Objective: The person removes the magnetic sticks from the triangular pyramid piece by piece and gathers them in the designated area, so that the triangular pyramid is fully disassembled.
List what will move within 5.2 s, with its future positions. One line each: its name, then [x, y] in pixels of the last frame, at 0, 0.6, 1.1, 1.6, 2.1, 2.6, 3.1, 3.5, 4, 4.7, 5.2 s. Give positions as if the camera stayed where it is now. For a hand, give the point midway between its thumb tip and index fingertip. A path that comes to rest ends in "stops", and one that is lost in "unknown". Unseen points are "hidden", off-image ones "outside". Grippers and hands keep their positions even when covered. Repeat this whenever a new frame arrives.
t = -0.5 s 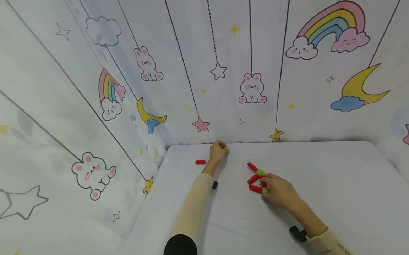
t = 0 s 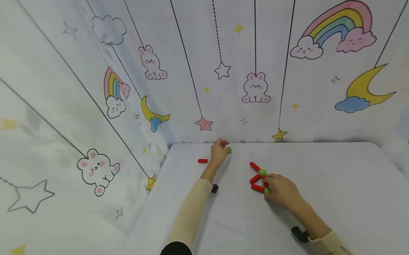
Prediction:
red magnetic stick: [258, 188] [258, 188] [259, 188] [260, 191] [259, 190] [258, 190] [256, 191] [243, 180] [225, 172] [206, 165] [202, 165]
left hand: [231, 146] [251, 170] [261, 184] [261, 186] [258, 184] [257, 184] [254, 184] [241, 174] [224, 168] [204, 163] [201, 161]

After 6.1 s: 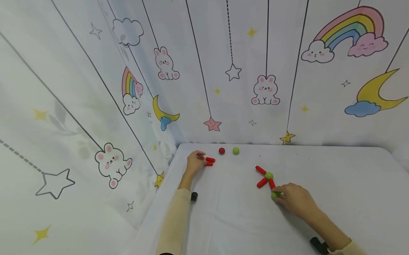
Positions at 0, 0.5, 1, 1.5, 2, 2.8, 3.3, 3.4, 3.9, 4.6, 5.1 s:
green magnetic ball: [275, 196] [274, 195] [274, 195] [274, 194] [271, 197] [269, 197] [269, 197] [269, 197] [267, 196] [265, 196] [271, 197]
red magnetic stick: hidden hidden [284, 207] [278, 207] [272, 209] [259, 203] [258, 198] [258, 198] [258, 196] [256, 196] [230, 175]
left hand: [206, 159] [216, 158] [229, 159] [234, 164] [239, 164] [256, 191] [258, 194] [258, 194] [257, 191] [253, 189] [226, 172]
right hand: [277, 199] [276, 199] [276, 197] [274, 197] [275, 201] [269, 202] [270, 203] [270, 202] [269, 201] [266, 202] [272, 201]

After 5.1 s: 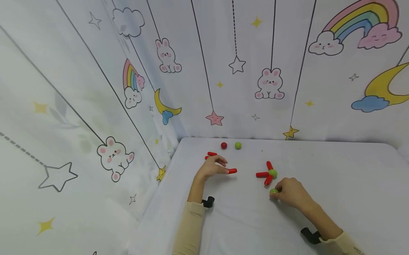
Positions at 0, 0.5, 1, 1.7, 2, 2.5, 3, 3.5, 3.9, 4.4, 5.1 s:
green magnetic ball: [273, 193] [273, 193] [274, 193] [272, 196] [272, 192] [271, 191] [271, 182] [267, 165] [264, 155] [260, 151] [254, 147]
red magnetic stick: [232, 171] [214, 162] [212, 162] stops
left hand: [229, 168] [211, 161] [209, 161] [206, 160] [206, 160] [205, 158] [211, 154] [223, 160] [234, 167] [248, 174] [261, 178]
right hand: [275, 197] [274, 197] [274, 198] [273, 199] [272, 196] [271, 194] [270, 186] [268, 166] [265, 156] [260, 152] [255, 148]

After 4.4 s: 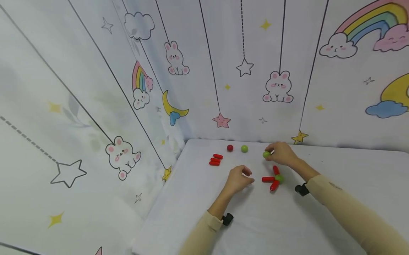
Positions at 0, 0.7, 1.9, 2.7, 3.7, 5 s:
green magnetic ball: [267, 154] [260, 150] [254, 149] stops
green magnetic ball: [279, 178] [279, 178] [278, 178] [279, 178] [273, 181] [271, 182]
red magnetic stick: [275, 186] [275, 186] [275, 184] [274, 184] [265, 183] [264, 182]
left hand: [254, 178] [267, 183] [274, 184] [273, 183] [260, 178] [261, 178]
right hand: [267, 156] [262, 151] [256, 149] [258, 149] [268, 167] [272, 183]

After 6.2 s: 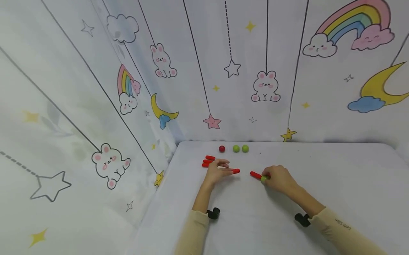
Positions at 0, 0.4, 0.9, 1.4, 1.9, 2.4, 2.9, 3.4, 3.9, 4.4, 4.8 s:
red magnetic stick: [235, 171] [226, 169] [217, 168] [211, 170] [207, 170] stops
red magnetic stick: [256, 175] [255, 175] [255, 175] [256, 176] [256, 176] [256, 176] [256, 182] stops
left hand: [232, 167] [223, 166] [214, 166] [207, 166] [204, 166] [203, 166] [201, 163] [210, 162] [227, 167] [244, 172] [254, 177]

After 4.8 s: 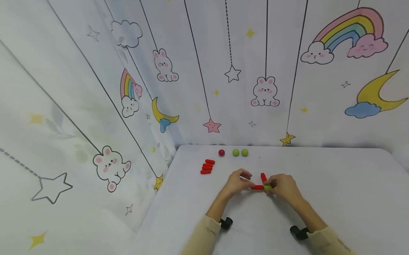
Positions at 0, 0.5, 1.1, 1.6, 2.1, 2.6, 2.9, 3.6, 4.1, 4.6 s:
red magnetic stick: [257, 187] [258, 188] [257, 188] [255, 188] [241, 178] [227, 173] [218, 171] [209, 174] stops
left hand: [254, 181] [255, 183] [254, 183] [251, 182] [236, 174] [222, 170] [213, 168] [204, 171] [201, 172] [201, 171]

